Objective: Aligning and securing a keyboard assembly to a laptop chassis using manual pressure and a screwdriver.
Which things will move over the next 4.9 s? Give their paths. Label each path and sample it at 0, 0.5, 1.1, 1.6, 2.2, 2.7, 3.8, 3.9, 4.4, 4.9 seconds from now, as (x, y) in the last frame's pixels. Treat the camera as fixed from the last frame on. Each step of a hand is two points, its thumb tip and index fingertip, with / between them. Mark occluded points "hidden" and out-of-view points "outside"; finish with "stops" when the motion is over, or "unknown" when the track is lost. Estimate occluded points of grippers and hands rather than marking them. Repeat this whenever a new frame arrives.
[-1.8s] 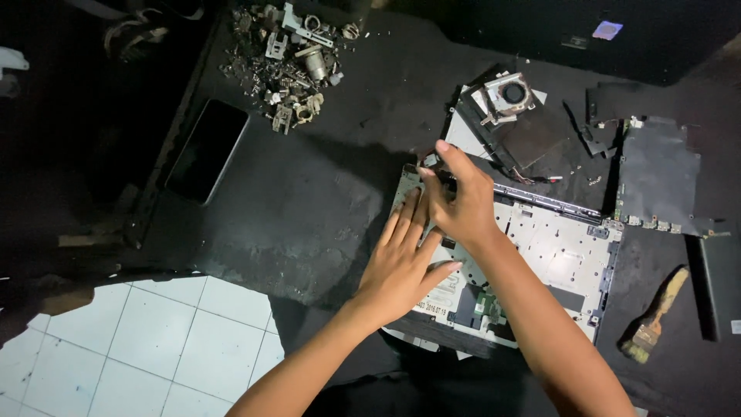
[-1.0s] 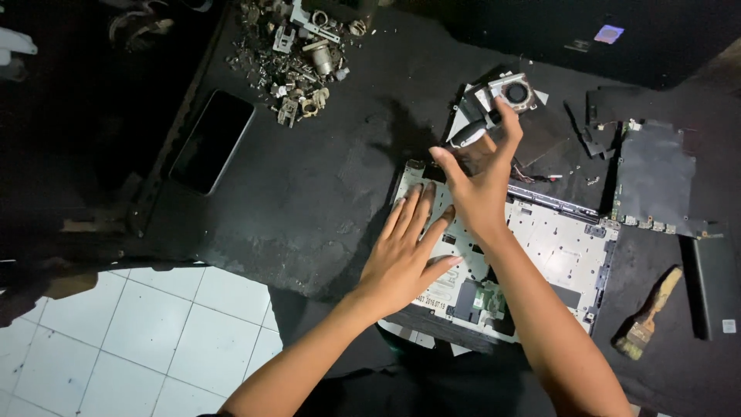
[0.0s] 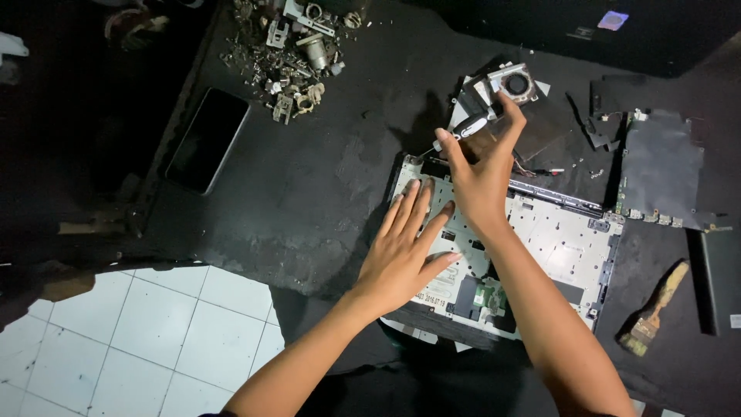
black and silver screwdriver: (465, 127) (465, 129) (459, 131) (463, 133) (490, 139) (488, 146) (480, 154) (474, 156) (457, 146) (444, 150)
left hand: (460, 255)/(451, 206) (459, 256)/(451, 206) (458, 256)/(451, 209) (455, 254)/(448, 213) (432, 179)/(428, 170) (430, 180)/(426, 173) (425, 183)/(423, 176) (421, 181)/(422, 174) (461, 252)/(449, 216) (456, 251)/(442, 221)
right hand: (444, 134)/(499, 96) (443, 134)/(500, 98) (437, 137)/(495, 97) (442, 138)/(504, 101) (467, 139)/(536, 99) (466, 151)/(540, 116) (453, 157)/(528, 116) (452, 156)/(526, 115) (440, 159)/(497, 115) (433, 161)/(464, 122)

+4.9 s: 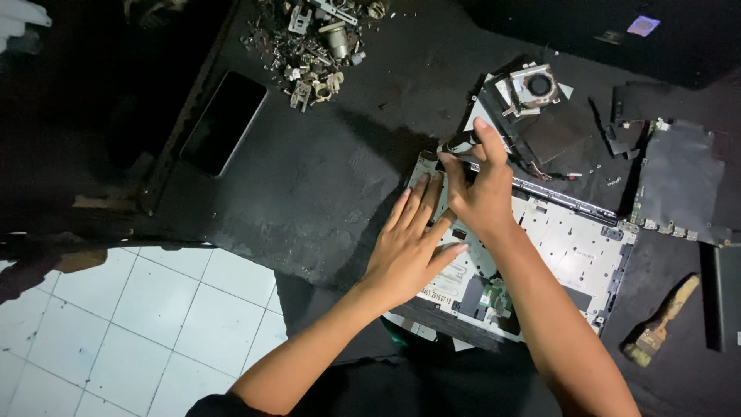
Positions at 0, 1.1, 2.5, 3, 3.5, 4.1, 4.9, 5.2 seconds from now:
black and silver screwdriver: (460, 144) (449, 147) (444, 153) (442, 148) (440, 148) (441, 152) (441, 153) (588, 236)
left hand: (464, 245)/(452, 214) (466, 245)/(458, 210) (475, 250)/(469, 210) (471, 248)/(465, 209) (469, 243)/(463, 207) (467, 245)/(461, 210) (473, 252)/(469, 212) (472, 255)/(474, 208)
right hand: (447, 155)/(482, 116) (436, 163)/(459, 126) (440, 158)/(444, 126) (435, 159)/(447, 125) (432, 159)/(447, 132) (438, 158)/(449, 128) (441, 159)/(443, 127) (546, 238)/(561, 236)

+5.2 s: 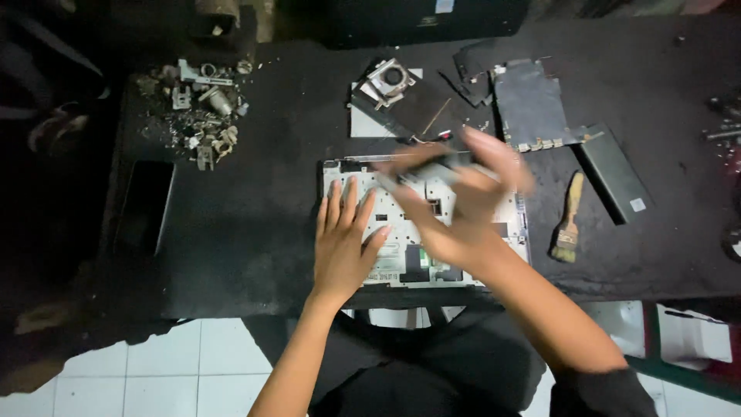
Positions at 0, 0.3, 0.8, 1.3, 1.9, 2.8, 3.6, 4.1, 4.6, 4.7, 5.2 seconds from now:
black and silver screwdriver: (424, 169) (559, 238) (528, 256) (606, 228) (568, 102) (512, 239) (536, 212) (537, 203) (515, 178) (512, 179) (495, 191)
green laptop motherboard with black backing: (530, 105) (530, 105) (530, 105) (530, 105) (526, 105) (480, 182) (479, 190) stops
left hand: (387, 228)/(374, 189) (394, 229)/(379, 191) (448, 187)/(452, 170) (449, 207)/(443, 183) (422, 222)/(418, 190) (423, 224)/(422, 197) (453, 230)/(430, 187) (451, 230)/(433, 185) (484, 172)/(489, 158) (495, 156)/(498, 148) (516, 128)/(504, 137)
right hand: (395, 183)/(409, 178) (527, 243)/(606, 205) (510, 261)/(565, 243) (591, 224)/(626, 193) (544, 113)/(564, 118) (516, 210)/(526, 220) (534, 216)/(533, 199) (534, 213)/(535, 184) (517, 179)/(511, 163) (522, 180)/(512, 165) (524, 187)/(511, 167)

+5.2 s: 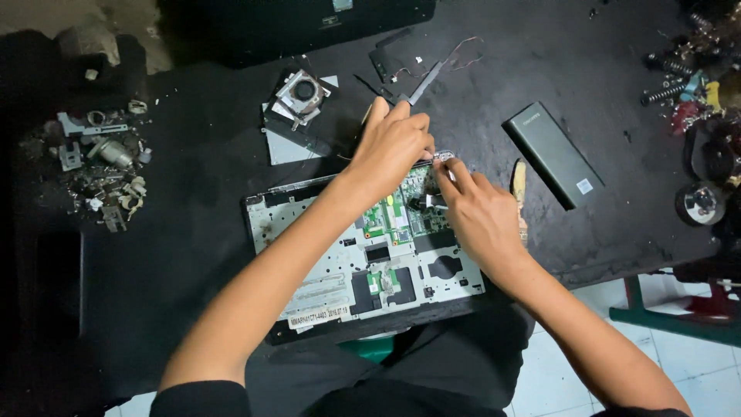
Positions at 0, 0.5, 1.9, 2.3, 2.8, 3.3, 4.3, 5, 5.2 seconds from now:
left hand: (436, 135)/(425, 146) (446, 147)/(423, 151) (426, 149)/(421, 155) (423, 144)/(428, 150) (393, 143)/(430, 145) (447, 145)/(423, 151) (412, 143)/(417, 158) (410, 142)/(412, 161) (427, 145)/(417, 160)
right hand: (460, 192)/(443, 173) (459, 193)/(443, 173) (466, 188)/(437, 159) (466, 188)/(441, 162) (468, 198)/(441, 161) (457, 203)/(437, 169) (476, 191)/(436, 162) (468, 202)/(441, 163) (471, 196)/(439, 162)

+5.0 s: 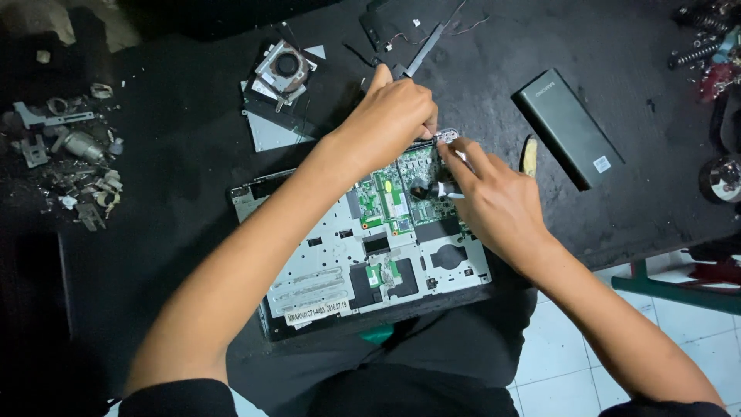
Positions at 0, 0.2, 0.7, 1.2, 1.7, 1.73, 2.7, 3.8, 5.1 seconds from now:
black and silver screwdriver: (441, 191) (439, 189) (435, 191) (435, 192) (462, 146) (461, 147) (427, 178) (541, 134) (438, 72)
left hand: (408, 121)/(411, 144) (428, 124)/(417, 142) (425, 129)/(420, 136) (421, 126)/(425, 135) (433, 125)/(419, 139) (433, 125)/(416, 139) (432, 130)/(428, 133) (449, 232)/(452, 181) (441, 231)/(433, 196)
right hand: (474, 187)/(445, 145) (478, 181)/(442, 144) (468, 173)/(440, 139) (468, 169)/(442, 139) (446, 150)/(451, 133) (445, 150)/(451, 133) (463, 159)/(440, 140) (542, 118)/(525, 131) (425, 75)/(473, 40)

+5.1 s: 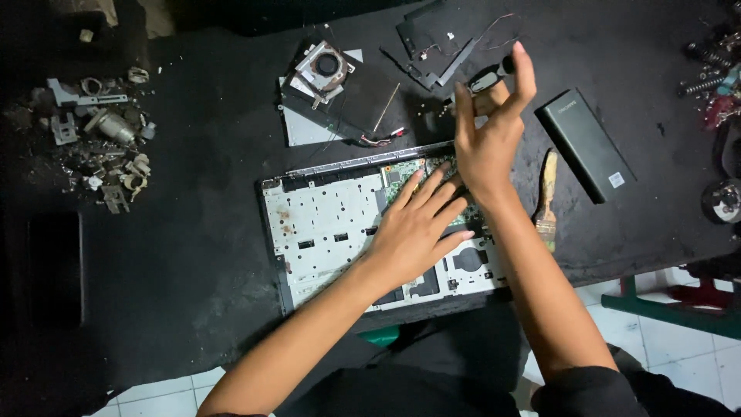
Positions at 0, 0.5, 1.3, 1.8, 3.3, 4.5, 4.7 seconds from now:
black and silver screwdriver: (480, 82) (468, 86) (527, 120) (514, 153) (508, 179) (532, 127) (527, 129)
left hand: (471, 234)/(464, 199) (472, 233)/(464, 200) (444, 191)/(430, 165) (445, 193)/(442, 182) (443, 195)/(440, 183) (481, 236)/(483, 201) (481, 234)/(483, 201)
right hand: (464, 84)/(521, 54) (445, 92)/(497, 55) (502, 113)/(578, 82) (493, 153)/(560, 119) (473, 189)/(555, 165) (505, 137)/(572, 100) (505, 136)/(566, 101)

